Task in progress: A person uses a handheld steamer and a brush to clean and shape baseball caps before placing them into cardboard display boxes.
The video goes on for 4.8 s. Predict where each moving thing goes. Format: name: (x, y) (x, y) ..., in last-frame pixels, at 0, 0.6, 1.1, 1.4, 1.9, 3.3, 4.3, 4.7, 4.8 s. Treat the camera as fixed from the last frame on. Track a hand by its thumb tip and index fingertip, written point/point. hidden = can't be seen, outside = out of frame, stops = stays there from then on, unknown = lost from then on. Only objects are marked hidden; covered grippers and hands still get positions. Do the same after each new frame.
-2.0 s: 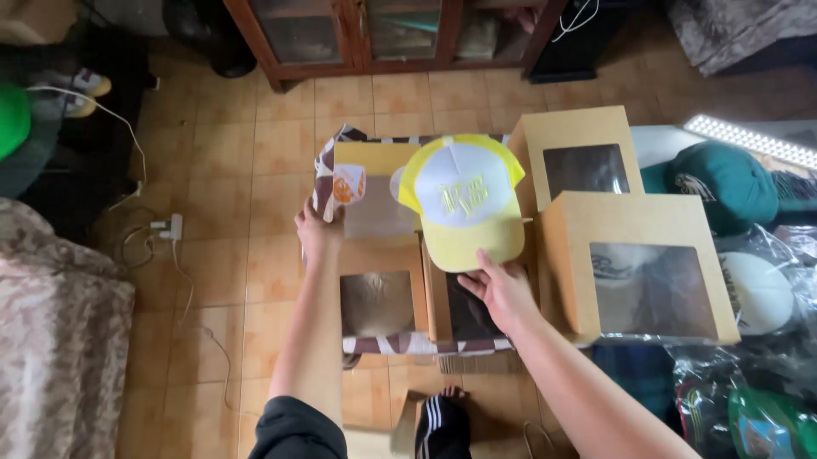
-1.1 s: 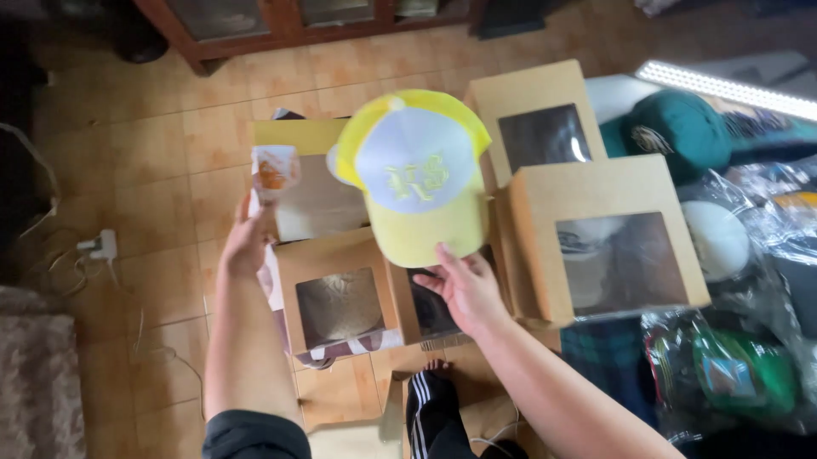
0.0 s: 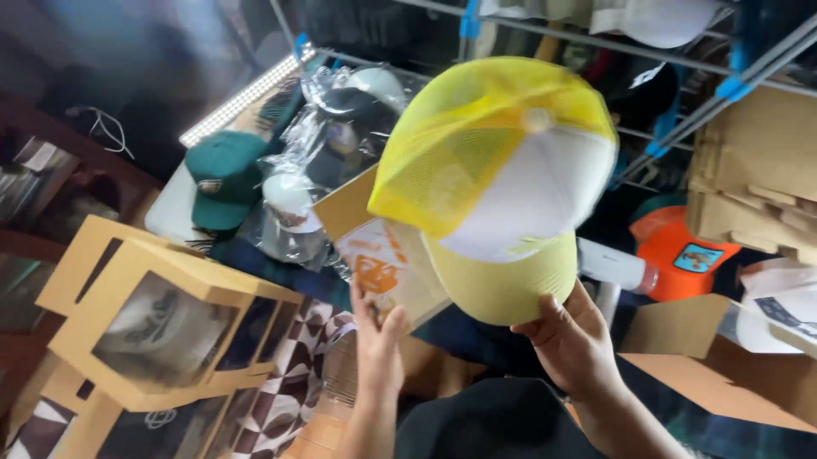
yellow and white trucker cap: (498, 185) (552, 174) (564, 182) (554, 179) (415, 165) (294, 77) (357, 15) (315, 16) (288, 47)
yellow display box with stickers: (377, 255) (489, 234) (500, 226) (487, 228) (365, 218) (268, 145) (345, 96) (296, 103) (265, 133)
left hand: (396, 306)/(354, 272) (542, 261)/(477, 235) (558, 260)/(492, 237) (533, 254)/(478, 234) (378, 237)/(351, 219) (242, 145)/(246, 159) (374, 94)/(318, 119) (326, 112)/(286, 117) (285, 153)/(253, 154)
right hand: (547, 297)/(537, 262) (618, 255)/(601, 233) (632, 256)/(611, 238) (616, 261)/(597, 251) (530, 249)/(510, 247) (378, 151)/(390, 117) (410, 81)/(423, 59) (369, 125)/(359, 107) (343, 153)/(329, 145)

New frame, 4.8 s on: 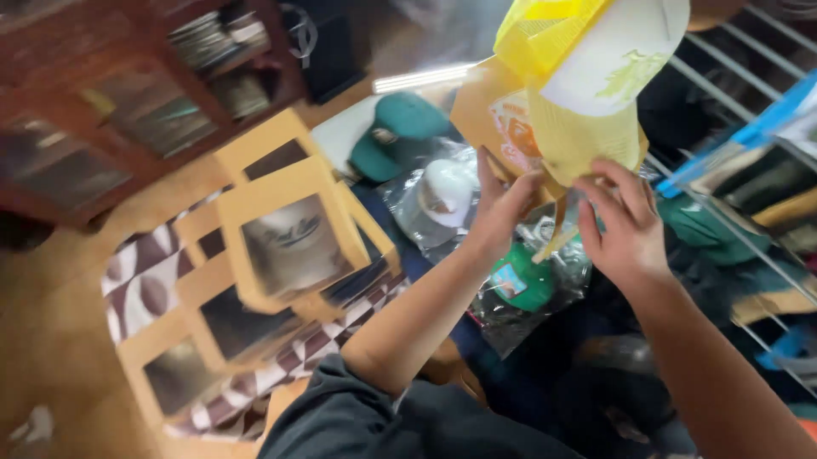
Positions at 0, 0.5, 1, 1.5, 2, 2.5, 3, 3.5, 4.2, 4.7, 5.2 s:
yellow and white trucker cap: (590, 77) (310, 123) (272, 156) (266, 171) (266, 171) hidden hidden hidden hidden hidden hidden
yellow display box with stickers: (504, 134) (342, 281) (292, 274) (316, 250) stops
black mesh cap with gold wreath emblem: (619, 382) (619, 382) (619, 382) (619, 382) (619, 382) (624, 380) (626, 380) (627, 396) (628, 398) (654, 392) (650, 391)
left hand: (541, 172)/(481, 146) (246, 257)/(293, 235) (206, 251)/(226, 239) (191, 280)/(134, 227) (548, 330)/(564, 297) (606, 420)/(591, 333) (607, 422)/(587, 335) (597, 416)/(568, 343) (577, 425)/(551, 390) (632, 356)/(636, 330) (659, 345)/(674, 330)
right hand: (586, 198)/(579, 185) (382, 260)/(379, 175) (326, 248)/(325, 187) (386, 258)/(384, 203) (683, 422)/(713, 406) (691, 404)/(720, 395) (684, 373)/(700, 352) (674, 326)/(674, 338) (679, 314)/(670, 329) (741, 401)/(734, 376) (724, 412)/(726, 387)

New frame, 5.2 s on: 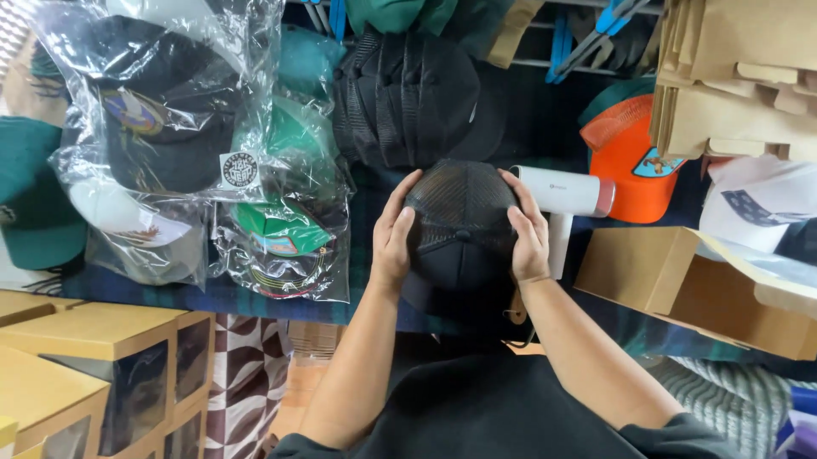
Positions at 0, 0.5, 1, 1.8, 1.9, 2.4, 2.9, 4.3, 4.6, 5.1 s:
black mesh cap with gold wreath emblem: (460, 233) (456, 240) (463, 247) (448, 358) (443, 369) (452, 275) stops
left hand: (407, 210)/(417, 174) (391, 243)/(391, 221) (398, 252)/(387, 206) (373, 324)/(369, 314) (376, 326)/(373, 317) (395, 245)/(398, 238) (393, 235)/(397, 233) (380, 214)/(396, 241) (388, 202)/(406, 224) (390, 199)/(409, 216)
right hand: (513, 208)/(506, 175) (522, 240)/(518, 220) (535, 266)/(555, 226) (557, 363)/(540, 360) (543, 362)/(531, 366) (521, 252)/(520, 245) (520, 239)/(510, 237) (524, 220)/(516, 224) (523, 218)/(515, 222) (519, 212)/(511, 216)

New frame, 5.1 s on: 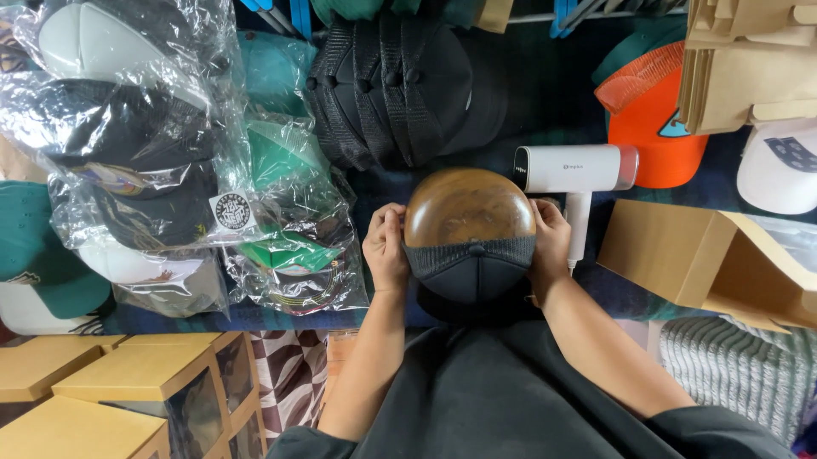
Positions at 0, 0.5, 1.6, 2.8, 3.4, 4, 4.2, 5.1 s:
black mesh cap with gold wreath emblem: (471, 275) (480, 353) outside outside outside outside outside outside
brown cardboard window box: (709, 261) (709, 261) (709, 261) (728, 244) (816, 247) outside outside outside
left hand: (391, 214)/(413, 226) (386, 243)/(413, 256) (480, 320)/(512, 324) (694, 256)/(774, 217) (703, 256)/(800, 218) (716, 270)/(805, 224) (721, 280)/(797, 234) (734, 279)/(797, 232)
right hand: (530, 199)/(522, 203) (543, 208)/(531, 215) (611, 397)/(624, 364) outside outside outside outside (749, 310)/(737, 296)

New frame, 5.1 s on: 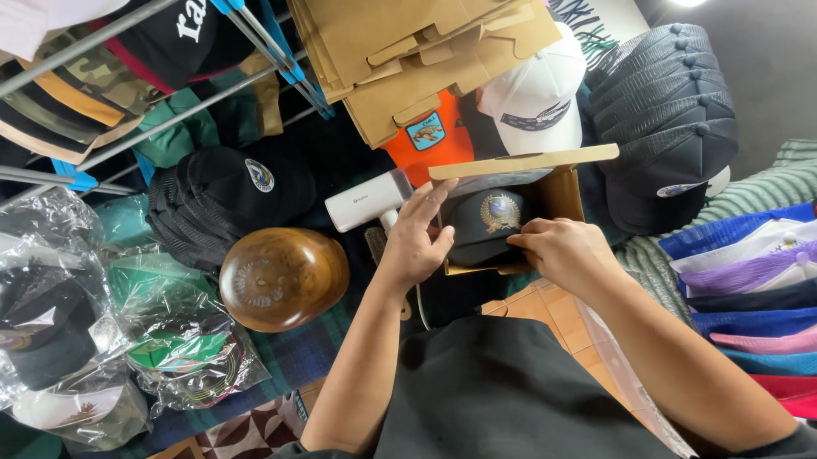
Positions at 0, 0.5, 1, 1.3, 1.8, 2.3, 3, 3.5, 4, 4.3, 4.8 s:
black mesh cap with gold wreath emblem: (492, 226) (522, 205) stops
left hand: (448, 231)/(454, 181) (459, 216)/(452, 180) (450, 214)/(434, 201) (436, 200)/(433, 171) (451, 255)/(449, 234) (454, 253)/(454, 243) (453, 258)/(453, 250) stops
right hand: (524, 250)/(514, 243) (591, 203)/(589, 188) (614, 207)/(639, 158) (623, 169)/(617, 138) (572, 247)/(577, 217) (572, 238)/(573, 230) (522, 263)/(517, 263) (521, 252)/(513, 248) stops

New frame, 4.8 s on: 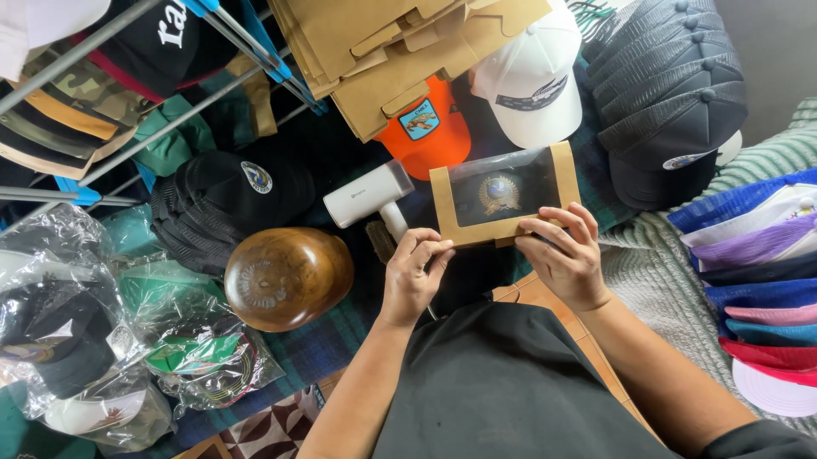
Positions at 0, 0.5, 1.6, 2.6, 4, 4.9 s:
black mesh cap with gold wreath emblem: (499, 193) (499, 193) (489, 199) outside outside outside
brown cardboard window box: (504, 194) (504, 193) (509, 203) outside outside outside
left hand: (452, 250)/(450, 245) (453, 249)/(450, 244) (453, 243)/(437, 219) outside outside outside
right hand: (521, 238)/(511, 240) (506, 236)/(501, 237) (587, 212)/(578, 190) (261, 364)/(249, 356) outside outside

